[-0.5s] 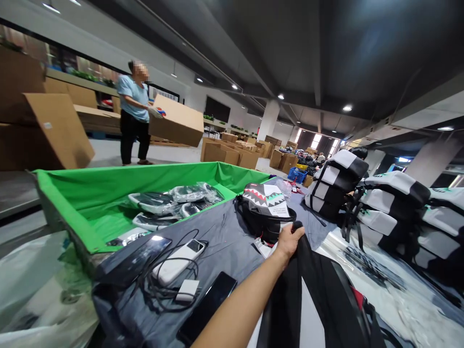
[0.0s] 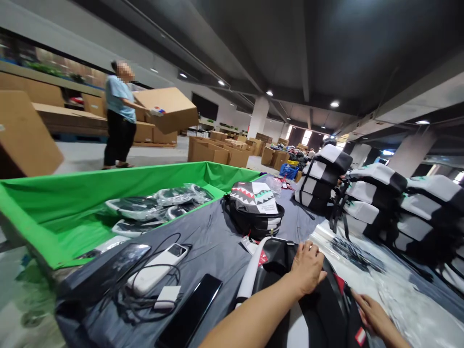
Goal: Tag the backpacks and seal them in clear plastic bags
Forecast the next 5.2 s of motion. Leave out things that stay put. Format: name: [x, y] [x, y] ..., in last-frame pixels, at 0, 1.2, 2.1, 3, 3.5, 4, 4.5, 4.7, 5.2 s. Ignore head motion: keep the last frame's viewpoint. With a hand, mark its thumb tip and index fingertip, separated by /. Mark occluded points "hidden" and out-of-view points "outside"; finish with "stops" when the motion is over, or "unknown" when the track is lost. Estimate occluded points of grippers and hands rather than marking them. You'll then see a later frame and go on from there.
black and white backpack: [301, 300] outside [279, 330] [289, 322] [285, 310] [288, 297] [289, 302] [294, 306] [295, 304]
left hand: [323, 270]/[319, 254] [374, 303]/[375, 292] unknown
right hand: [347, 283]/[354, 292] [399, 289]/[401, 293] [291, 252]/[299, 242] [295, 257]/[301, 252] [283, 238]/[276, 239] [273, 237]/[267, 239] [269, 236]/[266, 240] [283, 238]/[285, 244] [312, 255]/[310, 248]

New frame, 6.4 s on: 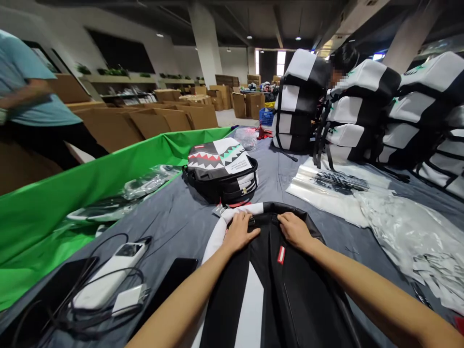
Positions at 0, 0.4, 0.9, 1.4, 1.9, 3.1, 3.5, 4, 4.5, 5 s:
black and white backpack: [270, 285] [274, 276] [275, 270] [270, 254] [267, 250] [274, 236] [274, 247] [273, 236] [276, 254] [276, 273]
left hand: [258, 222]/[254, 212] [276, 220]/[265, 201] [280, 232]/[273, 214] [285, 238]/[282, 218] [280, 234]/[276, 215] [289, 271]/[286, 262] [299, 283]/[290, 286] [277, 284]/[278, 270] [286, 297]/[285, 293] [284, 323]/[293, 294]
right hand: [278, 219]/[274, 213] [279, 216]/[272, 206] [292, 208]/[284, 198] [259, 203]/[252, 197] [241, 212]/[229, 207] [265, 228]/[268, 233] [278, 307]/[281, 304] [280, 269]/[280, 275] [281, 247]/[281, 254] [321, 271]/[316, 272]

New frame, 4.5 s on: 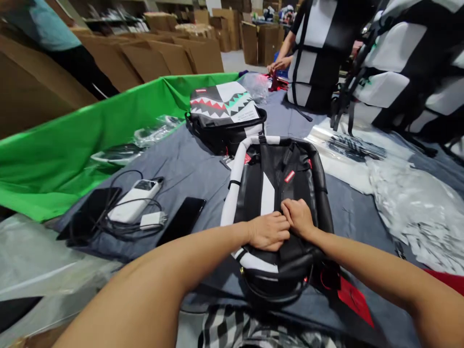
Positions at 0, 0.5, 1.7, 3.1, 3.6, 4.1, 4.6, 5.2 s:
black and white backpack: [277, 208] [276, 221] [277, 230] stops
left hand: [282, 242]/[281, 239] [278, 257]/[289, 240] unknown
right hand: [283, 204]/[281, 210] [319, 225]/[314, 226] outside outside outside outside outside outside/[267, 328]

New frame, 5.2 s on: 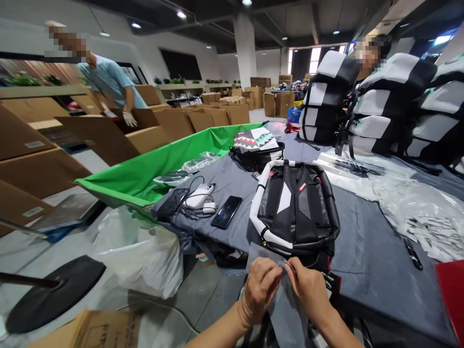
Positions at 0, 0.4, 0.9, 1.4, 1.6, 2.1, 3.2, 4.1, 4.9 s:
black and white backpack: [294, 208] [294, 208] [294, 208] [294, 208] [294, 208] [294, 210] [317, 178] [317, 206] [297, 207]
translucent white wrapping sheet: [283, 295] [280, 291] [296, 297] [301, 278] [301, 276] [292, 276] [334, 188] [341, 226] [298, 258]
left hand: [275, 275]/[280, 271] [277, 264]/[281, 261] [274, 264]/[282, 266] [271, 266]/[283, 267] [271, 266]/[282, 267] [272, 265]/[278, 264] [309, 189]/[306, 180] [310, 221]/[314, 222] [280, 261]/[286, 252]
right hand: [287, 266]/[288, 270] [289, 267]/[288, 273] [314, 283]/[319, 294] [325, 253]/[324, 260] [321, 279]/[318, 275] [312, 271]/[303, 269] [353, 188]/[370, 185] [376, 221]/[369, 228] [317, 265]/[310, 258]

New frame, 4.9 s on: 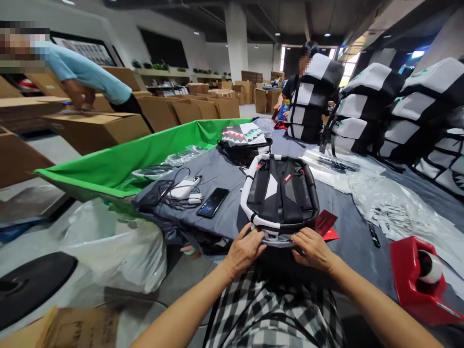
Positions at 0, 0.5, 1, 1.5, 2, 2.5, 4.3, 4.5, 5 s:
translucent white wrapping sheet: [278, 241] [277, 242] [279, 241] [281, 242] [282, 244] [276, 244] [288, 245] [272, 241] [273, 240]
left hand: [262, 244]/[267, 236] [266, 236]/[262, 240] [253, 241]/[261, 241] [263, 238]/[265, 237] [268, 240]/[266, 239] [257, 239]/[255, 242] [280, 252]/[277, 254] [278, 252]/[273, 253] [256, 234]/[264, 237]
right hand: [294, 246]/[288, 240] [294, 238]/[286, 236] [304, 238]/[296, 239] [298, 238]/[292, 233] [296, 237]/[295, 240] [298, 238]/[297, 240] [306, 237]/[303, 238] [282, 251]/[279, 246] [287, 243]/[283, 242]

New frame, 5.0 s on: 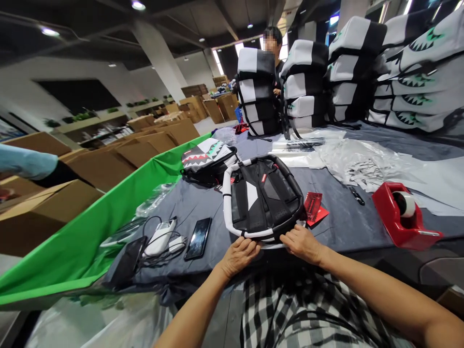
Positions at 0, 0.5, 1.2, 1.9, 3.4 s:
translucent white wrapping sheet: [271, 245] [294, 231] [298, 233] stops
strip of clear tape: hidden hidden hidden [432, 238] [298, 243]
left hand: [253, 247]/[262, 246] [294, 232]/[293, 244] [299, 244]/[294, 248] [295, 244]/[295, 243] [296, 243]/[300, 243]
right hand: [284, 241]/[282, 242] [292, 239]/[289, 234] [427, 234]/[427, 228] [437, 232]/[444, 241] [291, 242]/[294, 244]

